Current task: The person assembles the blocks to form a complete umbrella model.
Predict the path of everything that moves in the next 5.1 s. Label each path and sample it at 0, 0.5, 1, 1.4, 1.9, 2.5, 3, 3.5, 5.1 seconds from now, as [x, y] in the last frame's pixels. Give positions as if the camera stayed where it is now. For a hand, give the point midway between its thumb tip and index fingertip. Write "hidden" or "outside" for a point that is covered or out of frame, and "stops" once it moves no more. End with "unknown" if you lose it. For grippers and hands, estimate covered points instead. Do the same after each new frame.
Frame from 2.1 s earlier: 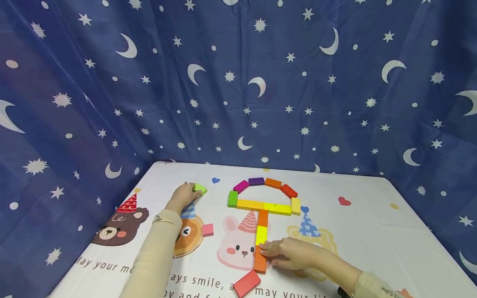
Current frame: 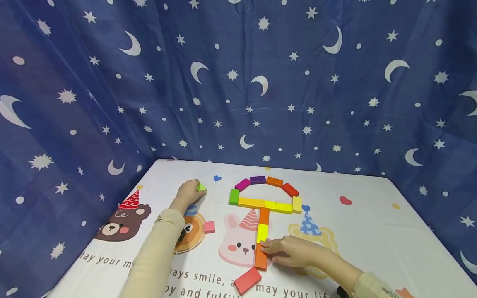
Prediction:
light green block: [201, 188] [201, 191] [203, 195] [206, 201] [212, 210] [224, 226] [226, 237] [227, 254] [231, 269]
left hand: [202, 190] [202, 190] [205, 194] [209, 200] [215, 209] [228, 227] [230, 237] [232, 256] [239, 282]

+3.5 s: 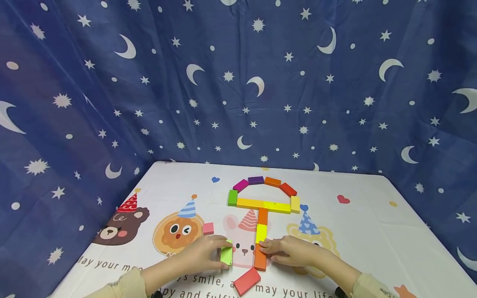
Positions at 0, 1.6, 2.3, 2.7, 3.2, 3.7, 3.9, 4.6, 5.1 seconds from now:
light green block: [226, 255] [230, 270] [230, 274] [230, 278] [229, 276] [228, 272] stops
left hand: [231, 257] [238, 283] [236, 285] [236, 286] [237, 283] [236, 276] [237, 275] [213, 230] [203, 223]

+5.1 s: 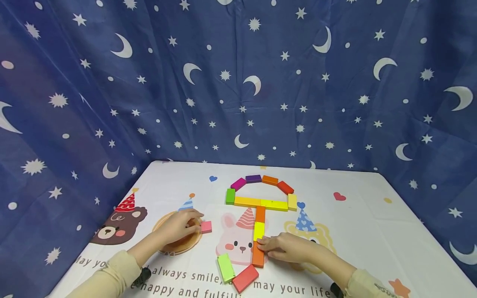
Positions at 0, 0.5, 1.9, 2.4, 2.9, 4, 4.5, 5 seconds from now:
small pink block: [206, 227] [206, 227] [206, 229] [206, 227] [203, 227] [219, 238] [223, 245] [224, 245]
left hand: [202, 221] [200, 220] [208, 228] [208, 230] [205, 230] [222, 236] [226, 243] [227, 246]

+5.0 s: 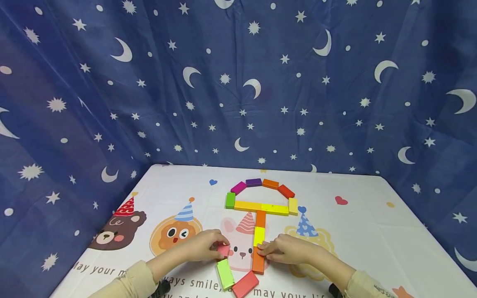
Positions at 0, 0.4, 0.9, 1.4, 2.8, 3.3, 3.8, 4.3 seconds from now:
left hand: [227, 252] [227, 253] [229, 261] stops

